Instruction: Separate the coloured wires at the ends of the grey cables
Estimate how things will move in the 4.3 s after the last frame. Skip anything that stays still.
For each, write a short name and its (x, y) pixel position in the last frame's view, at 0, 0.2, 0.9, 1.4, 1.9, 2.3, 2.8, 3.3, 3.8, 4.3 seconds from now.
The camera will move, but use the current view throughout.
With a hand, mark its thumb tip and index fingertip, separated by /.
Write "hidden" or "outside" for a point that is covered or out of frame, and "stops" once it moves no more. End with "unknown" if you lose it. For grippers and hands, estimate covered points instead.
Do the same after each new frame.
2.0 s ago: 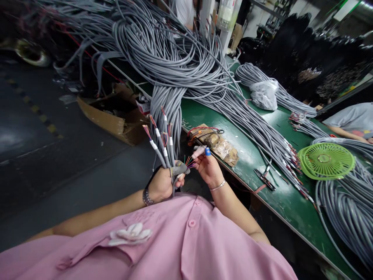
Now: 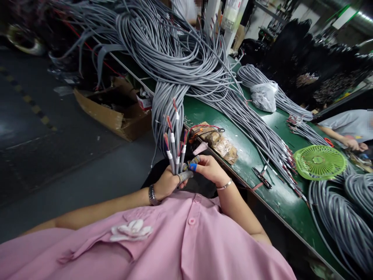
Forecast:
bunch of grey cables with coloured wire ends: (176, 158) (181, 158) (177, 156) (167, 154) (166, 154) (164, 153) (165, 153) (168, 156) (163, 151) (170, 146)
left hand: (191, 175)/(187, 180) (191, 176)/(187, 182) (190, 173)/(188, 175) (186, 167)/(185, 169) (186, 166)/(184, 169) (184, 163)/(183, 164) (184, 166)/(183, 169) (186, 169)/(184, 172) (182, 164)/(179, 167) (190, 162)/(187, 164)
right hand: (189, 168)/(191, 168) (188, 169)/(188, 170) (189, 167)/(191, 168) (189, 162)/(191, 165) (189, 162)/(190, 165) (189, 164)/(192, 167) (195, 161)/(192, 164) (188, 163)/(191, 166) (202, 155)/(196, 161) (209, 144)/(199, 148)

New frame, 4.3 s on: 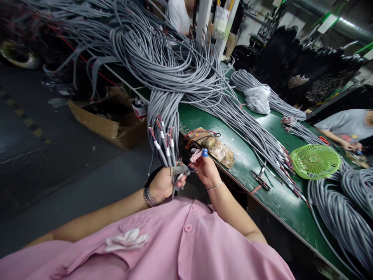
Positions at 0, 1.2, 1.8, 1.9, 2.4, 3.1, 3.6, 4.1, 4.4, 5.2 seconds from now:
bunch of grey cables with coloured wire ends: (166, 153) (163, 156) (165, 156) (163, 157) (162, 157) (163, 160) (173, 167) (166, 162) (171, 164) (162, 160)
left hand: (186, 168)/(184, 170) (185, 168)/(183, 171) (185, 167)/(183, 171) (184, 168)/(182, 172) (184, 167)/(182, 169) (184, 170)/(182, 173) (189, 182)/(186, 186) (185, 173)/(183, 176) (187, 179)/(186, 181) (181, 171)/(181, 173)
right hand: (205, 149)/(195, 154) (203, 151)/(196, 155) (206, 149)/(196, 155) (205, 149)/(195, 156) (202, 151)/(196, 156) (202, 156)/(193, 163) (184, 174)/(188, 175) (191, 176)/(192, 172) (186, 170)/(188, 172) (187, 171)/(190, 172)

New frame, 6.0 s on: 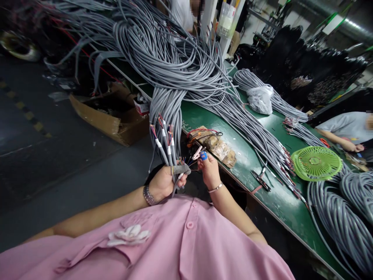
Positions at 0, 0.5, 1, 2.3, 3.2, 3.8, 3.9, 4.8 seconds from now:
right hand: (204, 152)/(199, 158) (206, 147)/(198, 150) (205, 150)/(198, 154) (204, 151)/(198, 153) (206, 157)/(197, 160) (193, 166)/(194, 168) (193, 166)/(193, 169) (206, 147)/(198, 153)

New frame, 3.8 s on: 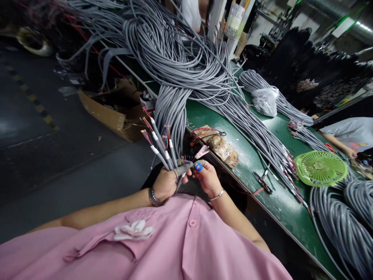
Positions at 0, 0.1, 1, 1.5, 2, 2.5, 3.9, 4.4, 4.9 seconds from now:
bunch of grey cables with coloured wire ends: (167, 157) (167, 157) (168, 152) (168, 153) (176, 156) (173, 166) (170, 161) (169, 160) (179, 163)
left hand: (189, 166)/(189, 169) (188, 168)/(189, 170) (188, 162)/(189, 162) (188, 164)/(190, 165) (193, 166)/(196, 165) (189, 182)/(191, 183) (189, 171)/(195, 169) (187, 170)/(188, 172) (192, 179)/(190, 179)
right hand: (196, 165)/(196, 167) (196, 165)/(196, 168) (209, 147)/(201, 152) (214, 151)/(201, 156) (212, 164)/(207, 163) (196, 177)/(192, 173) (183, 183)/(186, 185) (194, 172)/(195, 175) (194, 169)/(195, 171)

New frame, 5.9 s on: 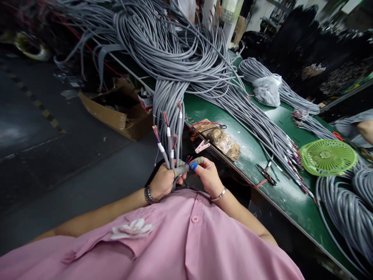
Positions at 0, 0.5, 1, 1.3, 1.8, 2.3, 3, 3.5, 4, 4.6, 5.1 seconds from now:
bunch of grey cables with coloured wire ends: (171, 155) (166, 152) (173, 153) (172, 153) (178, 156) (176, 150) (181, 144) (183, 145) (178, 147) (179, 144) (175, 147)
left hand: (188, 168)/(185, 172) (184, 163)/(181, 170) (188, 169)/(184, 175) (188, 168)/(185, 173) (190, 174)/(186, 179) (188, 167)/(186, 172) (192, 160)/(190, 162) (193, 161)/(190, 164) (192, 163)/(188, 167) (194, 159)/(190, 162) (192, 162)/(188, 165)
right hand: (191, 165)/(193, 165) (196, 161)/(195, 163) (190, 164)/(192, 165) (192, 164)/(194, 165) (191, 165)/(193, 165) (215, 149)/(203, 154) (212, 141)/(200, 147) (211, 140)/(200, 143) (210, 144)/(202, 147) stops

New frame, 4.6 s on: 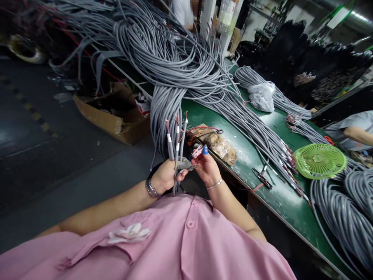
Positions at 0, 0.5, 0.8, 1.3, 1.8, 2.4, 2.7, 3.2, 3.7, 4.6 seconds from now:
bunch of grey cables with coloured wire ends: (176, 149) (172, 152) (171, 150) (174, 150) (168, 152) (171, 152) (169, 154) (182, 162) (173, 158) (173, 161)
left hand: (191, 164)/(187, 167) (188, 167)/(184, 170) (188, 164)/(185, 167) (189, 164)/(187, 166) (185, 162)/(184, 165) (188, 162)/(186, 165) (187, 165)/(185, 167) (192, 179)/(189, 182) (188, 170)/(186, 172) (188, 175)/(185, 175)
right hand: (204, 147)/(198, 150) (206, 147)/(198, 151) (205, 148)/(197, 151) (207, 146)/(198, 149) (206, 149)/(199, 152) (206, 146)/(198, 149) (209, 149)/(196, 155) (190, 171)/(191, 173) (193, 169)/(194, 168) (186, 169)/(191, 171)

